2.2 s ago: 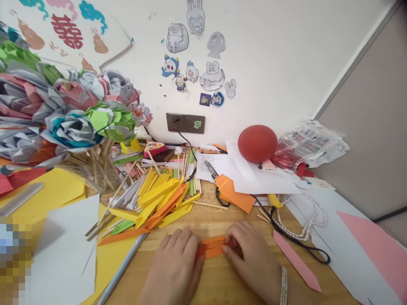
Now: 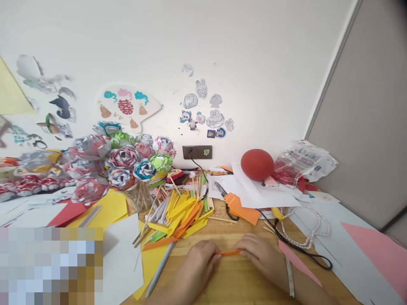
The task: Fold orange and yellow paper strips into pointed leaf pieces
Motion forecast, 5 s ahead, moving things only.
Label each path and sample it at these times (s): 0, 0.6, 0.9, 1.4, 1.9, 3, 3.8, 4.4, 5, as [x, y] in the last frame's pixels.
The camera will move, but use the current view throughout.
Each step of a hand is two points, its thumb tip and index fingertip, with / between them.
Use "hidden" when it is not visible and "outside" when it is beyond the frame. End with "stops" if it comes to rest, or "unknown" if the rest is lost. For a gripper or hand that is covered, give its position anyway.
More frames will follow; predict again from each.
folded orange paper leaf: [229, 252] [186, 207] [185, 213] [186, 208] [188, 216] [185, 220] stops
orange paper strip: hidden hidden hidden [241, 208] [239, 207] [231, 246] [232, 252] stops
pile of yellow and orange paper leaves: [180, 216] [180, 216] [179, 213] [176, 211] [172, 216] stops
left hand: [215, 255]/[218, 266] [173, 216]/[180, 207] [187, 224]/[195, 209] [186, 220]/[192, 206] [205, 235]/[210, 221] unknown
right hand: [242, 250]/[235, 254] [251, 231]/[245, 231] [247, 238]/[240, 239] [253, 217]/[246, 212] [250, 214]/[248, 219] [244, 254]/[242, 257] [244, 251]/[240, 252] [245, 251]/[241, 253] [246, 259]/[246, 249]

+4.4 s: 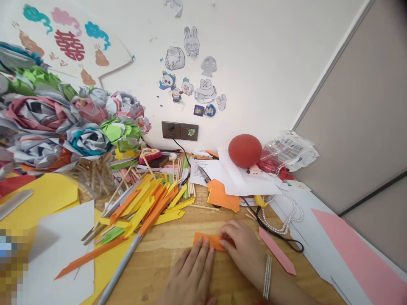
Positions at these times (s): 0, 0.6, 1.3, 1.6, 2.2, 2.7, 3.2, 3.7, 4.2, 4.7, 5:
left hand: [204, 286]/[215, 251] [207, 289]/[214, 253] [203, 283]/[214, 257] [201, 284]/[214, 258] [202, 285]/[216, 261] [200, 287]/[215, 258] [204, 283]/[215, 260] [205, 294]/[219, 260] [202, 293]/[218, 261] [179, 253]/[188, 244] [194, 249]/[208, 243]
right hand: [224, 240]/[220, 243] [224, 249]/[225, 238] [221, 245]/[221, 236] [221, 245]/[220, 241] [222, 239]/[220, 241] [223, 247]/[218, 239] [226, 240]/[226, 241] [225, 237]/[224, 242] [227, 247]/[230, 234] [227, 245]/[230, 233] [216, 248]/[217, 240]

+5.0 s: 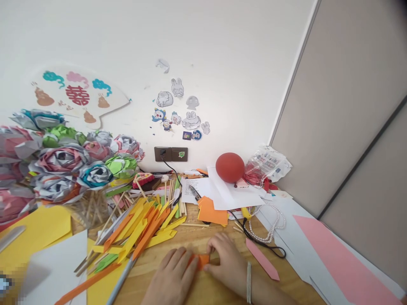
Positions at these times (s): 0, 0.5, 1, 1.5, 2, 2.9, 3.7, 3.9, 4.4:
orange paper strip: [199, 261] [200, 265] [191, 262] [196, 256] [198, 256] stops
left hand: [186, 268]/[199, 260] [193, 268]/[196, 271] [195, 271]/[193, 278] [192, 276]/[206, 270] [196, 275]/[199, 285] [194, 267]/[193, 273] [194, 265]/[194, 272] [192, 267]/[194, 271] [195, 267]/[195, 266]
right hand: [208, 266]/[209, 257] [203, 273]/[202, 267] [208, 264]/[198, 272] [207, 266]/[200, 276] [204, 271]/[201, 273] [202, 264]/[202, 265] [202, 285]/[204, 290] [202, 285]/[204, 291] [205, 284]/[209, 290]

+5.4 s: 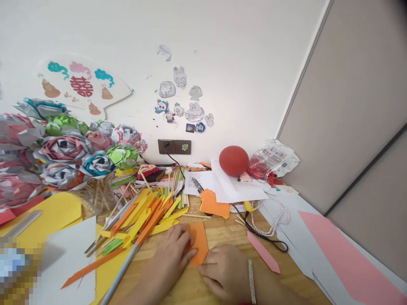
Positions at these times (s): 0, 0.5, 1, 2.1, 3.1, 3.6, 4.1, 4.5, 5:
orange paper strip: [198, 242] [199, 239] [203, 248] [200, 253] [200, 247] [202, 248] [202, 248] [199, 248] [199, 251]
left hand: [191, 248]/[190, 248] [188, 249]/[193, 243] [190, 250]/[201, 248] [192, 268]/[194, 277] [197, 258]/[195, 261] [197, 258]/[195, 260] [197, 259]/[194, 261] [187, 250]/[184, 250] [184, 247]/[193, 246]
right hand: [203, 278]/[202, 279] [218, 248]/[218, 249] [207, 259]/[207, 253] [207, 270]/[207, 266] [203, 257]/[207, 261] [215, 290]/[209, 290] [221, 257]/[213, 257] [211, 281]/[205, 281] [209, 264]/[217, 254]

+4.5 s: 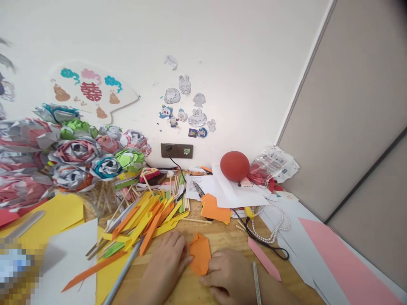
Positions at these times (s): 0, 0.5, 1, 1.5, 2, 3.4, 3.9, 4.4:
orange paper strip: [200, 253] [199, 256] [198, 249] [199, 246] stops
left hand: [187, 255]/[185, 255] [185, 252]/[194, 251] [183, 252]/[187, 261] stops
right hand: [211, 288]/[205, 288] [210, 271]/[217, 261] [207, 259]/[211, 256] [205, 259]/[211, 252] [211, 256]/[212, 255] [205, 251]/[203, 257] [214, 253]/[205, 256] [218, 257]/[210, 263]

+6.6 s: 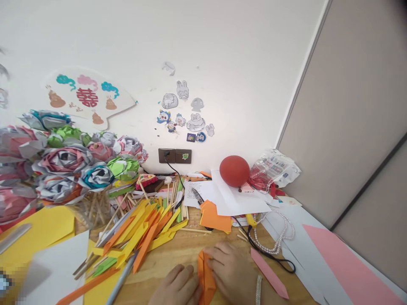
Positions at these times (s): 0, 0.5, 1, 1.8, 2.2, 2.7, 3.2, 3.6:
orange paper strip: [205, 278] [201, 269] [198, 266] [197, 261] stops
right hand: [210, 266]/[206, 269] [213, 264]/[203, 260] [211, 271]/[208, 269] [211, 264]/[210, 265] [210, 259]/[209, 263] [211, 259]/[211, 264] [202, 264]/[202, 267] [216, 264]/[210, 270]

